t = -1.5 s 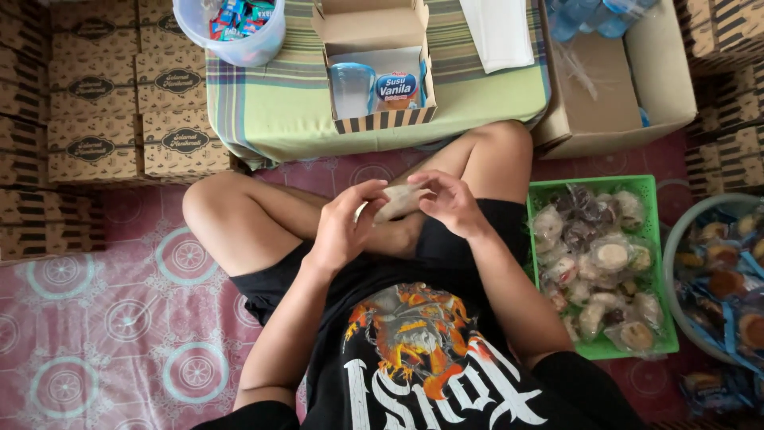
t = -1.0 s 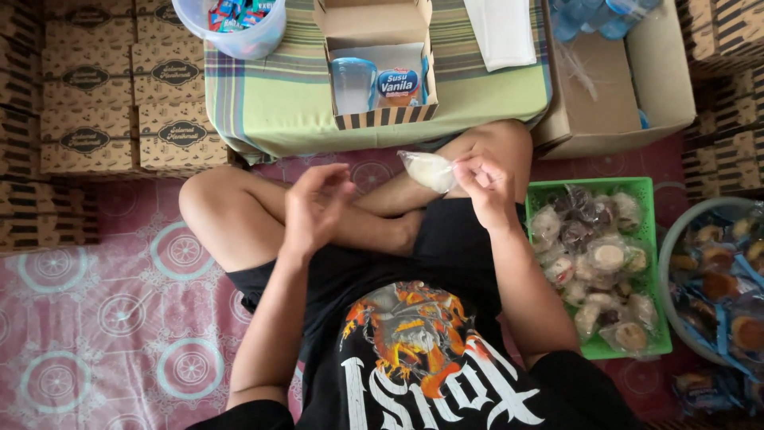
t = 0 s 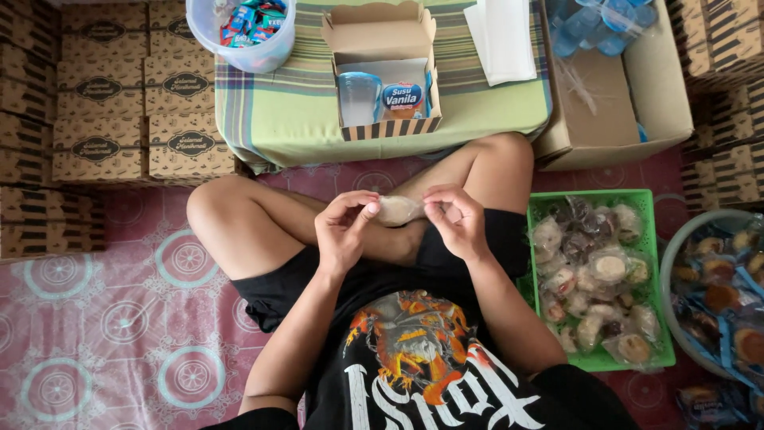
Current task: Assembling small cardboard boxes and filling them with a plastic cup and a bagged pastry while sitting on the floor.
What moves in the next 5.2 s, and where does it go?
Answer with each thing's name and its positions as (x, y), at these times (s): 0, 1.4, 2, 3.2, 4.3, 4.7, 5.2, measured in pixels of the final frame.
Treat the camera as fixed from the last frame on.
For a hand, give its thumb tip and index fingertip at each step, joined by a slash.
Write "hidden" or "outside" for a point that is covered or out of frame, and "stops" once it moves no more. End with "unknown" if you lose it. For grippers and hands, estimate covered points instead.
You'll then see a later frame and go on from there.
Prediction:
white pastry in clear bag: (398, 210) (406, 209) (413, 198) (406, 207) (424, 194) (417, 200) (391, 199)
left hand: (382, 206)/(376, 203) (383, 209)/(371, 195) (376, 193)/(376, 174) (380, 213)/(374, 210) (387, 192)/(379, 163) (387, 189)/(376, 163) (360, 183)/(350, 170)
right hand: (425, 208)/(425, 198) (435, 200)/(429, 203) (443, 197)/(435, 202) (443, 196)/(441, 204) (452, 184)/(449, 192) (436, 192)/(436, 195) (432, 190)/(429, 192)

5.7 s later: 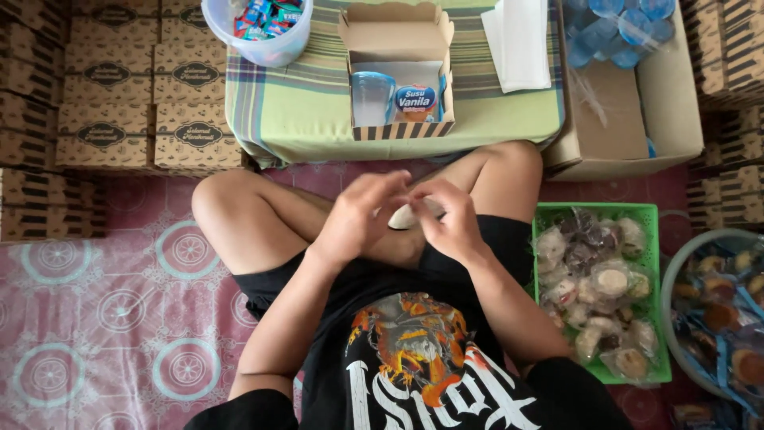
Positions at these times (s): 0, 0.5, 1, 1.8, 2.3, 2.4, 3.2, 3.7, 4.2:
white pastry in clear bag: (408, 215) (399, 207) (391, 210) (387, 213) (391, 217) (401, 213) (394, 208) (381, 211) (385, 212)
left hand: (404, 196)/(406, 176) (372, 202)/(369, 186) (363, 207)/(361, 193) (362, 217)/(355, 199) (373, 207)/(375, 203) (379, 211)/(391, 201) (366, 212)/(366, 209) (354, 206)/(357, 206) (351, 205)/(354, 206)
right hand: (413, 203)/(413, 198) (428, 196)/(429, 195) (424, 207)/(427, 204) (420, 212)/(429, 214) (417, 216)/(425, 200) (408, 225)/(412, 192) (415, 202)/(418, 191) (413, 213)/(415, 213) (413, 208)/(414, 206)

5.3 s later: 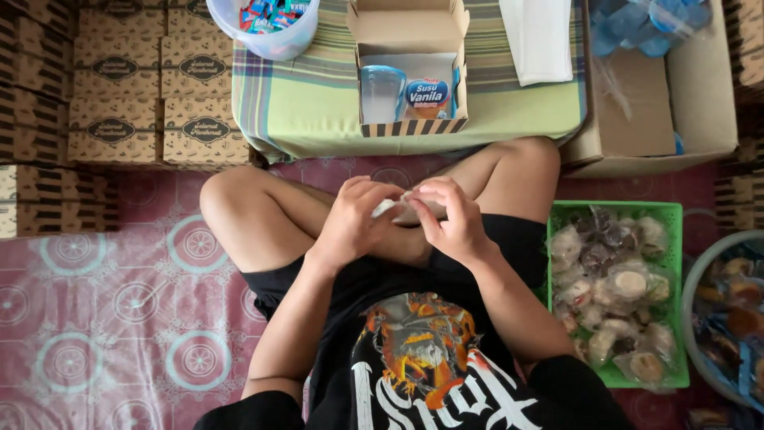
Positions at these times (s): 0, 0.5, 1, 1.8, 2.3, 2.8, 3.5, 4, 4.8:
white pastry in clear bag: (399, 210) (397, 204) (384, 213) (404, 203) (395, 196) (413, 191) (408, 192) (412, 190) (432, 116)
left hand: (400, 210)/(399, 195) (374, 195)/(372, 193) (377, 207)/(384, 192) (387, 196)/(372, 173) (403, 207)/(402, 174) (382, 195)/(384, 185) (373, 204)/(371, 201) (401, 183)/(401, 177) (402, 98)/(400, 99)
right hand: (413, 199)/(423, 186) (437, 200)/(434, 196) (394, 227)/(407, 174) (428, 193)/(426, 194) (424, 199)/(424, 177) (443, 179)/(441, 180) (438, 180)/(440, 183) (426, 187)/(427, 154) (463, 94)/(461, 95)

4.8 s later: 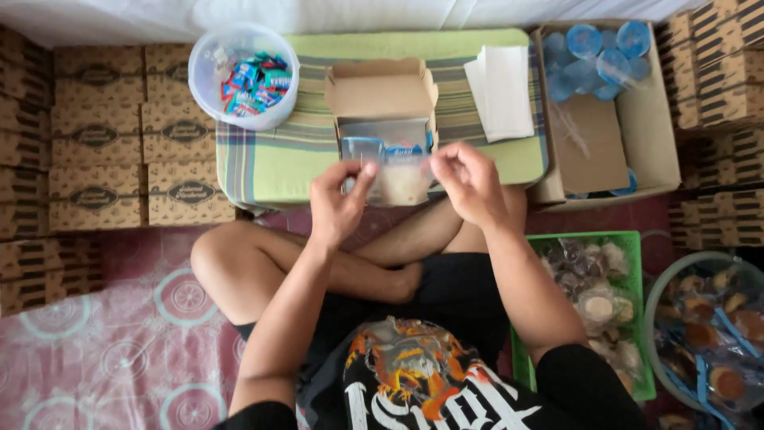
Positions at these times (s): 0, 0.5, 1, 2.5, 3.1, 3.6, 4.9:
white pastry in clear bag: (403, 182) (413, 147) (420, 160) (415, 173) (417, 169) (417, 170) (405, 127)
left hand: (375, 168)/(373, 167) (402, 157)/(398, 135) (410, 150)/(402, 160) (405, 161)/(406, 153) (406, 177)/(402, 167) (407, 190)/(404, 165) (391, 133)/(394, 109)
right hand: (431, 161)/(429, 160) (435, 138)/(436, 134) (434, 145)/(439, 148) (427, 158)/(425, 148) (421, 180)/(427, 160) (418, 187)/(424, 158) (409, 129)/(427, 121)

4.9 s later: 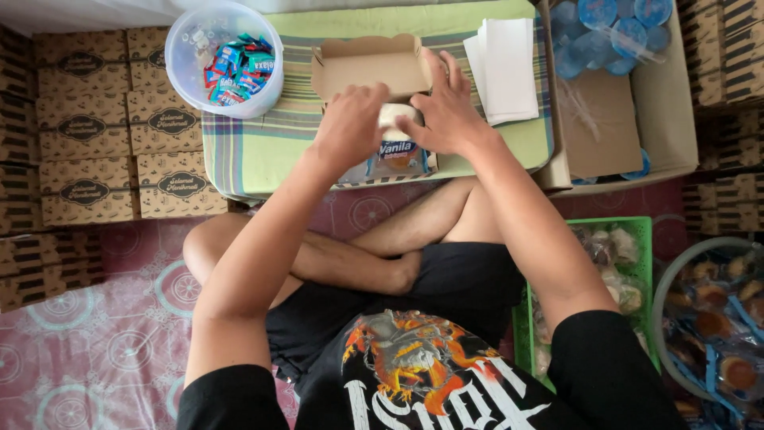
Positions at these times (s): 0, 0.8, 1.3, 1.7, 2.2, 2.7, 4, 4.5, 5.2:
small printed cardboard box: (377, 107) (377, 107) (377, 107) (377, 107) (363, 115) (371, 105) stops
blue-green wrapped candy: hidden hidden hidden hidden hidden hidden (271, 91) (376, 164) (397, 141)
left hand: (382, 124)/(384, 98) (377, 132)/(379, 116) (379, 134)/(374, 113) (331, 121)/(313, 100) (330, 154)/(318, 125) (193, 63)/(199, 41) (250, 84)/(270, 101) (356, 164)/(360, 177) (400, 140)/(403, 132)
right hand: (402, 119)/(421, 109) (409, 127)/(411, 103) (410, 123)/(416, 115) (426, 115)/(436, 84) (421, 140)/(418, 109) (438, 137)/(447, 125) (442, 134)/(450, 123) (409, 170)/(407, 146) (405, 143)/(400, 135)

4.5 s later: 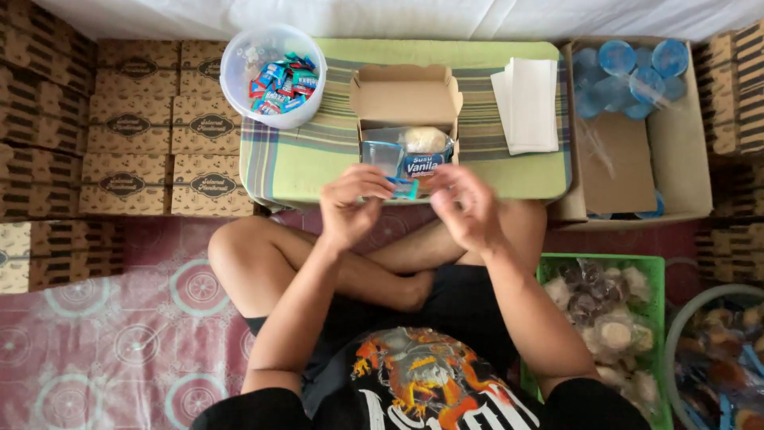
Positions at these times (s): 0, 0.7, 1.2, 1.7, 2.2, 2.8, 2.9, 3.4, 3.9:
small printed cardboard box: (407, 131) (407, 131) (407, 131) (407, 131) (406, 138) (404, 136) (405, 137) (406, 169) (401, 171)
blue-green wrapped candy: (403, 189) (423, 170) (417, 175) (418, 174) (418, 182) (418, 182) (418, 182) (418, 182) hidden
left hand: (388, 187)/(392, 199) (427, 169)/(431, 161) (413, 182)/(409, 179) (412, 168)/(409, 167) (339, 113)/(353, 124) (366, 123)/(360, 127) (372, 133)/(358, 125) (350, 158)/(355, 134) (368, 187)/(353, 148)
right hand: (434, 196)/(435, 174) (431, 171)/(427, 165) (432, 173)/(431, 171) (433, 170)/(435, 167) (475, 112)/(468, 113) (446, 117)/(448, 112) (445, 126)/(449, 113) (461, 151)/(451, 130) (447, 172)/(457, 138)

